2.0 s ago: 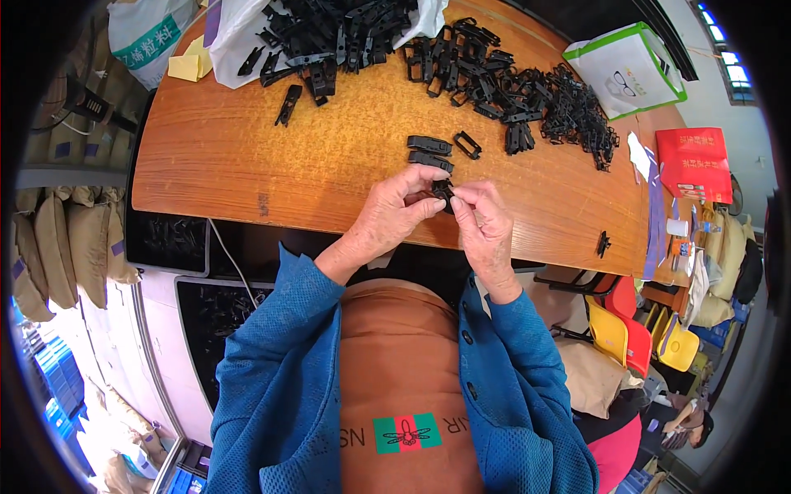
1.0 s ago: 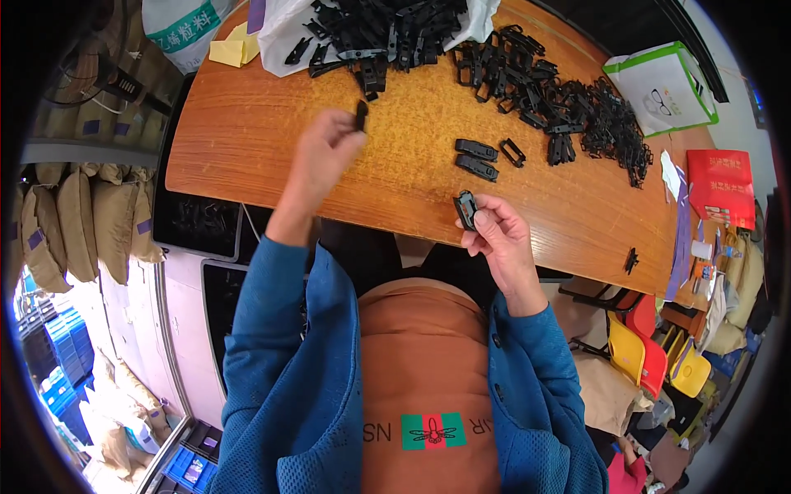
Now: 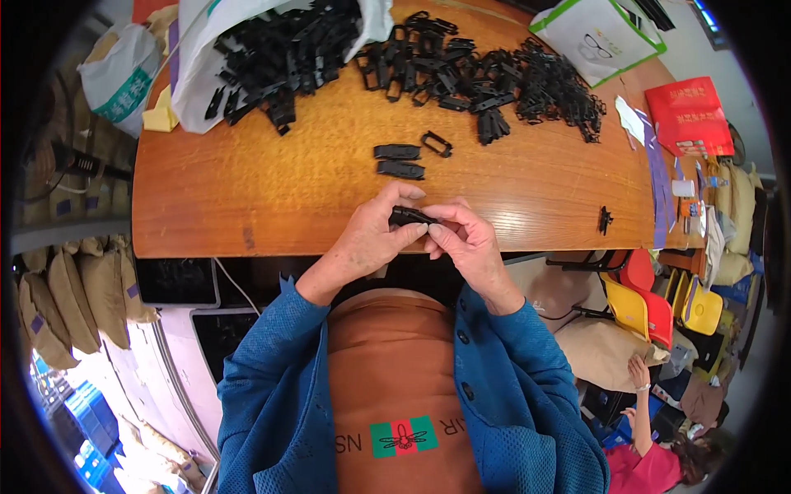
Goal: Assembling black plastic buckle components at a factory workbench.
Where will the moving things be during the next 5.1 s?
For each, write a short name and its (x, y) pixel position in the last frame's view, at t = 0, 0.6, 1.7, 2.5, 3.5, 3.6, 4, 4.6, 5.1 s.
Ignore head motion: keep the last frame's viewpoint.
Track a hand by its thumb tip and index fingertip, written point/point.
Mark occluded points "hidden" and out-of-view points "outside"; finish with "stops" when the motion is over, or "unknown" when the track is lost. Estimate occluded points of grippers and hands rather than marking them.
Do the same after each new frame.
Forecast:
black buckle body: (412, 217) (449, 168) hidden (407, 147) stops
black rectangular buckle frame: (436, 144) (436, 144) (442, 154) (434, 163) (430, 166) (427, 172) (425, 189) (432, 172) (427, 181)
small black buckle insert: hidden hidden (473, 150) (445, 168) hidden hidden hidden hidden hidden
black buckle lever plate: hidden hidden hidden hidden hidden hidden (278, 122) (329, 170) (334, 160)
left hand: (421, 227)/(420, 197) (452, 180)/(454, 169) (445, 166)/(449, 140) (439, 170)/(438, 152) (312, 107)/(298, 90) (273, 98)/(263, 87) (280, 115)/(277, 111) (321, 156)/(325, 145) (337, 171)/(318, 155)
right hand: (430, 224)/(426, 212) (506, 172)/(509, 156) (481, 166)/(482, 158) (449, 173)/(443, 164) (440, 177)/(435, 155) (437, 182)/(433, 160) (434, 199)/(430, 179) (440, 177)/(436, 162) (438, 185)/(431, 172)

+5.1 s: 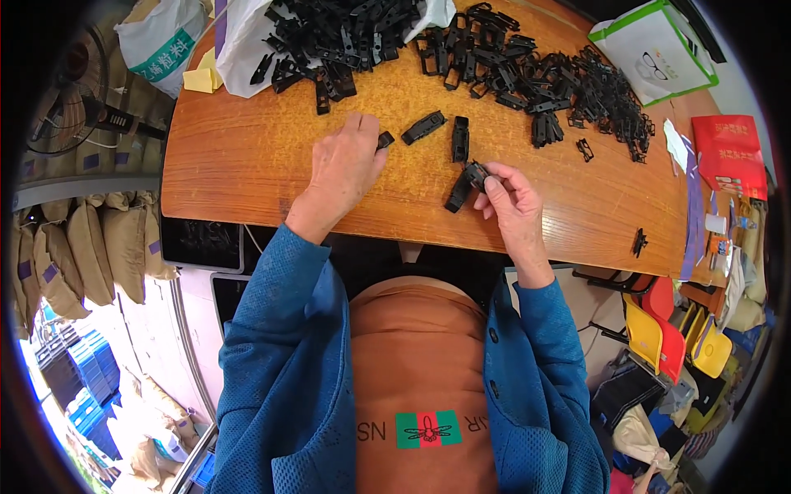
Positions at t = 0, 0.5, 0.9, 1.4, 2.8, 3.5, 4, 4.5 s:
black assembled buckle: (424, 126) (424, 126) (424, 126) (424, 126) (284, 168) (204, 165) stops
black rectangular buckle frame: (477, 175) (448, 190) (453, 191) (466, 211) hidden hidden hidden hidden
black buckle lever plate: (383, 141) (427, 173) (441, 183) (454, 207) hidden hidden hidden hidden
small black buckle insert: (585, 149) (585, 149) (585, 149) (585, 149) (573, 145) (570, 144) (565, 148) (464, 162)
black rectangular buckle frame: hidden hidden hidden hidden hidden hidden (497, 123) (457, 157)
left hand: (385, 152)/(368, 133) (420, 159)/(434, 149) (444, 181)/(452, 166) (480, 222)/(475, 179) (298, 168)/(288, 152) (495, 112)/(497, 101) (493, 137)/(482, 128) (456, 169)/(446, 173)
right hand: (487, 181)/(481, 167) (460, 196)/(455, 181) (465, 197)/(459, 184) (489, 213)/(486, 194) (575, 155)/(579, 147) (574, 156)/(576, 151) (564, 162)/(564, 160) (469, 173)/(468, 165)

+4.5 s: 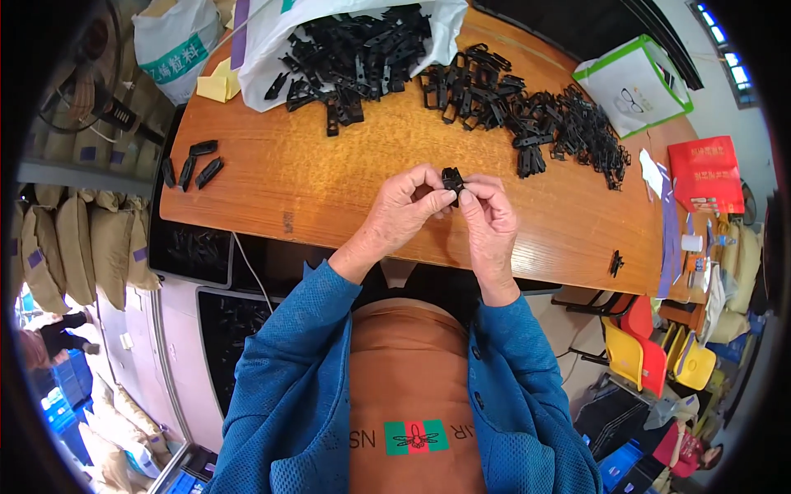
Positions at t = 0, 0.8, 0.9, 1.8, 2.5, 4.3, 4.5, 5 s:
black rectangular buckle frame: (451, 183) (451, 197) (445, 199) (411, 218) (439, 225) hidden hidden hidden
black buckle lever plate: hidden (330, 122) (327, 122) (399, 215) (432, 221) hidden hidden hidden
small black buckle insert: hidden hidden hidden hidden hidden (468, 190) (448, 195) (441, 199)
left hand: (450, 194)/(441, 196) (341, 133)/(316, 117) (338, 137)/(316, 119) (392, 202)/(404, 207) (447, 227)/(449, 200) (434, 186)/(427, 173) (430, 189)/(423, 177) (434, 209)/(437, 182)
right hand: (461, 197)/(461, 190) (457, 207)/(458, 188) (452, 209)/(452, 191) (424, 225)/(419, 213) (458, 232)/(454, 222) (483, 188)/(478, 180) (463, 190)/(459, 188) (451, 197)/(453, 199)

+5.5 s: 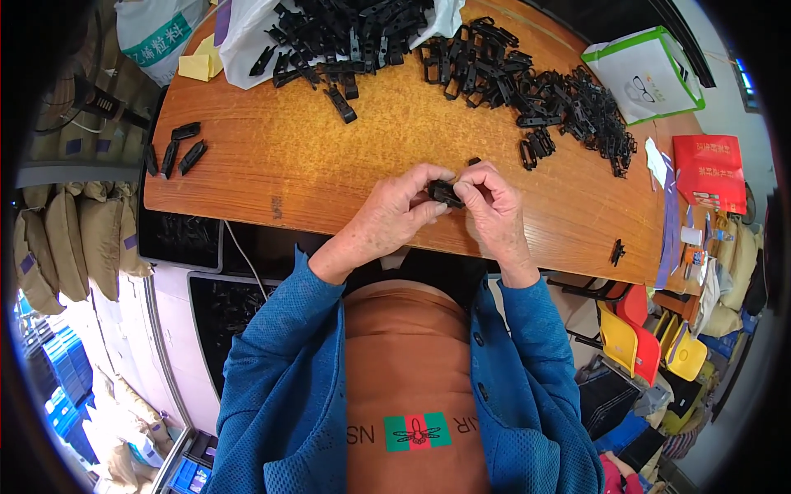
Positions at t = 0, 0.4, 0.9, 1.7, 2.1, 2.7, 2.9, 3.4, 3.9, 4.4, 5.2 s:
black buckle lever plate: (341, 104) (341, 104) (341, 104) (389, 161) (403, 170) (423, 194) (445, 196) hidden hidden hidden hidden
black rectangular buckle frame: (445, 193) (445, 195) (436, 179) (415, 183) (423, 187) (432, 197) (454, 199) (467, 153) (452, 119) stops
black rectangular buckle frame: hidden hidden hidden hidden hidden (527, 156) (527, 156) (527, 156) (516, 153) (443, 128) (420, 138)
small black buckle insert: hidden hidden hidden hidden hidden hidden hidden hidden (550, 143) (539, 143) (497, 140)
left hand: (445, 209)/(448, 183) (443, 206)/(451, 180) (431, 184)/(427, 180) (391, 158)/(396, 145) (398, 167)/(408, 151) (444, 210)/(442, 173) (470, 215)/(465, 174) (469, 160)/(477, 148) (494, 153)/(501, 150) (439, 138)/(430, 132) (502, 152)/(494, 122)
right hand: (455, 188)/(459, 191) (454, 186)/(457, 190) (447, 190)/(440, 171) (428, 188)/(424, 175) (436, 194)/(434, 182) (452, 205)/(447, 192) (475, 205)/(471, 194) (550, 167)/(552, 160) (555, 142)/(555, 142) (543, 146)/(549, 137) (502, 149)/(501, 126)

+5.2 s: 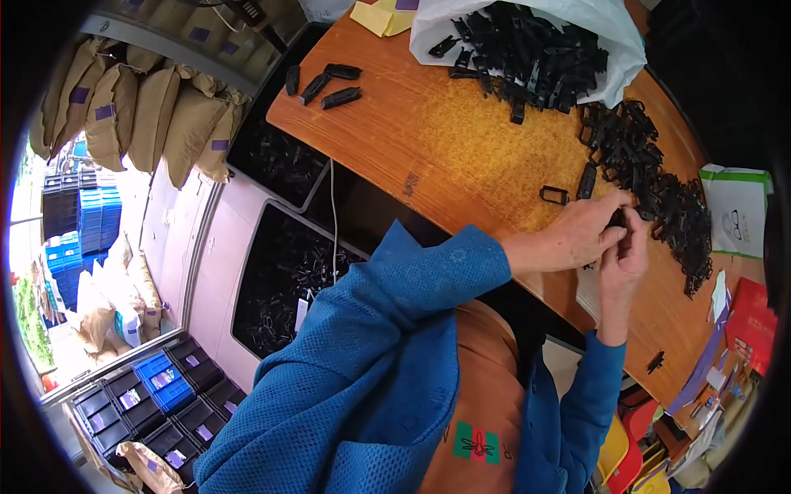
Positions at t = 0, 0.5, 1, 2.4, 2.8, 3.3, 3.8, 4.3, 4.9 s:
black rectangular buckle frame: (554, 195) (554, 195) (554, 195) (554, 195) (554, 195) (554, 195) (554, 195) (554, 195) (547, 175)
black rectangular buckle frame: hidden hidden (595, 163) (584, 249) (574, 258) (584, 262) (572, 246) (574, 255) (568, 271)
small black buckle insert: (618, 220) (621, 252) (619, 275) (583, 258) (576, 266) (586, 270) hidden hidden hidden
left hand: (620, 232)/(624, 204) (620, 219)/(624, 217) (598, 163)/(599, 157) (570, 259)/(588, 242) (569, 265)/(580, 247) (576, 273)/(590, 256) (570, 250)/(572, 240) (571, 256)/(567, 243) (525, 175)/(537, 161)
right hand: (616, 229)/(624, 208) (621, 248)/(629, 243) (621, 278)/(628, 266) (582, 272)/(591, 270) (581, 276)/(581, 269) (585, 277)/(588, 270) (569, 265)/(586, 248) (574, 269)/(587, 253) (565, 278)/(574, 264)

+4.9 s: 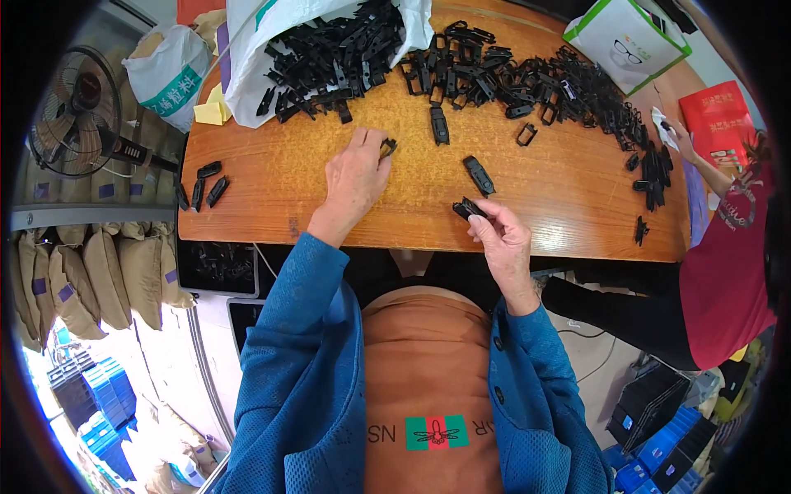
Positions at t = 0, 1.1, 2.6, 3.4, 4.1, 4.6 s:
black rectangular buckle frame: (478, 175) (500, 212) hidden hidden hidden hidden
black rectangular buckle frame: (471, 211) (535, 194) (423, 182) (421, 210) (410, 197) (370, 171)
black buckle lever plate: hidden hidden (388, 156) (411, 210) (403, 197) hidden
left hand: (383, 160)/(384, 141) (496, 204)/(502, 195) (400, 181)/(394, 131) (427, 223)/(429, 189) (413, 201)/(417, 181) (359, 161)/(351, 144)
right hand: (472, 219)/(474, 202) (540, 202)/(538, 192) (439, 182)/(433, 173) (438, 217)/(434, 209) (438, 217)/(439, 209) (590, 138)/(592, 124)

